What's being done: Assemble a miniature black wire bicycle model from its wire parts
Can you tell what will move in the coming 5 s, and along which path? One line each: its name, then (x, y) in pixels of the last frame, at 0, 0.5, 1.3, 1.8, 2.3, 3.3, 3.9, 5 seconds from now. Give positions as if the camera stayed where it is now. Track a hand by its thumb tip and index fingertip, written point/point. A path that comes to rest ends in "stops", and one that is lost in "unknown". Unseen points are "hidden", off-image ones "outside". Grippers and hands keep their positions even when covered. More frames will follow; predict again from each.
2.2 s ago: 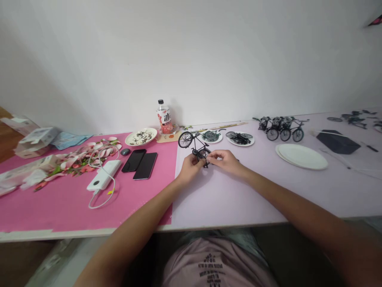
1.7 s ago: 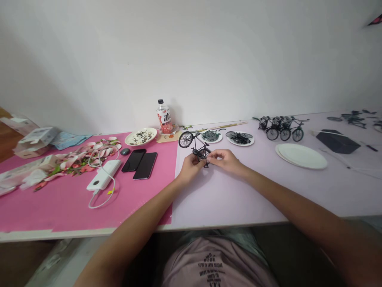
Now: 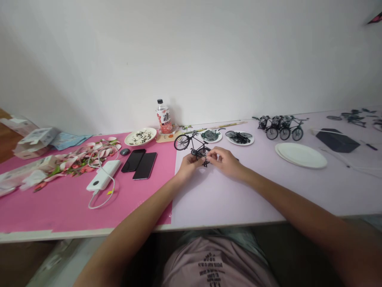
right hand: (207, 158)/(207, 159) (208, 158)/(208, 160) (208, 157)/(207, 159) (208, 157)/(208, 159) (209, 157)/(208, 159) (210, 158)/(208, 161) (212, 160)/(211, 161) (218, 151)/(219, 153)

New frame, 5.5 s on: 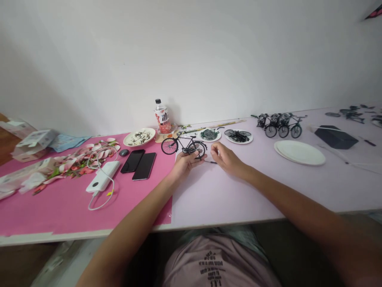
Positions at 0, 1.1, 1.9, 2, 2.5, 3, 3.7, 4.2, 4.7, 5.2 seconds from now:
miniature black bicycle model: (184, 147) (185, 149) (185, 148) (186, 148) (186, 149) (187, 149) (188, 149) stops
left hand: (201, 152)/(198, 152) (203, 154)/(201, 152) (203, 154)/(201, 152) (203, 154)/(201, 152) (203, 155)/(201, 152) (206, 156)/(203, 154) (208, 157)/(204, 155) stops
right hand: (211, 153)/(213, 154) (210, 155)/(208, 157) (210, 155)/(208, 157) (210, 155)/(208, 157) (210, 155)/(209, 156) (208, 155)/(208, 156) (207, 157)/(205, 157) stops

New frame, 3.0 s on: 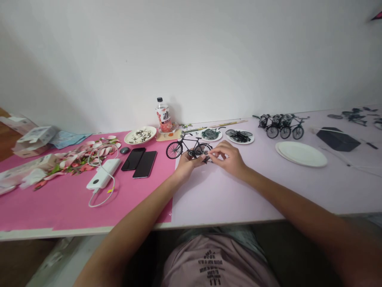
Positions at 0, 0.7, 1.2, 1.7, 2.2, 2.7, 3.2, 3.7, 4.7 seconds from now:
left hand: (207, 155)/(204, 153) (209, 156)/(205, 155) (210, 157)/(204, 154) (210, 158)/(204, 154) (209, 158)/(203, 153) (209, 159)/(203, 154) (210, 159)/(205, 157) (209, 159)/(203, 156) (201, 153)/(196, 151)

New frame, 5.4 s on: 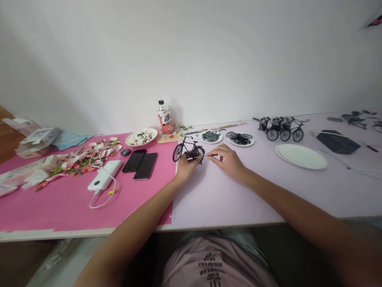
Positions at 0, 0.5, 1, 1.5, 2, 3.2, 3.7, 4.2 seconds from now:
right hand: (208, 157)/(206, 157) (208, 157)/(207, 157) (207, 157)/(216, 163) (211, 159)/(212, 159) (210, 156)/(216, 162) (209, 155)/(218, 165) (210, 159)/(211, 164) (208, 153)/(212, 167)

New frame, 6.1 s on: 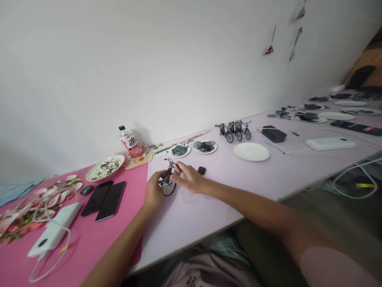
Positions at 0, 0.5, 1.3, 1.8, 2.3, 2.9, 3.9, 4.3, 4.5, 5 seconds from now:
miniature black bicycle model: (168, 179) (169, 179) (172, 172) (179, 162) (198, 139) (218, 134) (219, 136) (218, 137) (206, 142) (206, 142)
small black-handled screwdriver: (176, 165) (176, 163) (182, 160) (191, 149) (216, 127) (237, 128) hidden hidden hidden (192, 149)
left hand: (171, 184)/(168, 173) (172, 183)/(166, 171) (166, 177)/(163, 167) (171, 178)/(169, 170) (171, 179)/(171, 172) (174, 180)/(176, 176) (175, 181)/(179, 180) stops
right hand: (169, 178)/(180, 176) (170, 182)/(180, 173) (176, 170)/(184, 168) (183, 156)/(193, 156) (210, 132)/(215, 135) (230, 130)/(231, 129) (223, 134)/(225, 133) (222, 135)/(227, 133) (224, 135)/(228, 132) (192, 152)/(191, 152)

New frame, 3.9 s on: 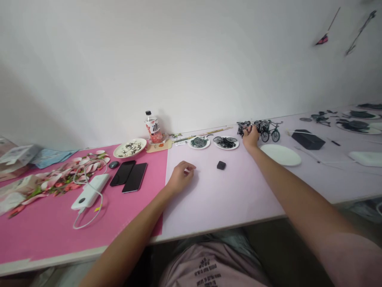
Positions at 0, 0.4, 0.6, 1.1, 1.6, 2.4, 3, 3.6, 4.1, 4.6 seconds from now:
miniature black bicycle model: (252, 131) (251, 131) (240, 134) stops
small black-handled screwdriver: hidden hidden hidden (210, 142) (207, 143) (203, 156) (215, 144) (226, 136) (258, 129) (301, 120)
small white paper plate: (199, 143) (199, 143) (199, 143) (199, 143) (198, 145) (191, 165) (194, 160) (204, 148) (237, 151) (278, 154)
bunch of dark green curved bicycle parts: (199, 142) (199, 142) (199, 142) (199, 142) (198, 144) (190, 164) (191, 167) (194, 170) stops
left hand: (192, 170)/(195, 170) (192, 171)/(195, 170) (192, 171)/(196, 170) (192, 172)/(196, 171) (193, 174)/(198, 172) (194, 168)/(187, 157) (199, 177)/(186, 155) (199, 177)/(189, 159) stops
right hand: (245, 131)/(248, 131) (244, 132)/(250, 131) (247, 133)/(252, 130) (210, 146)/(209, 145) (206, 148)/(206, 148) (203, 166)/(207, 164) (205, 154)/(216, 150) (214, 143)/(225, 142) unknown

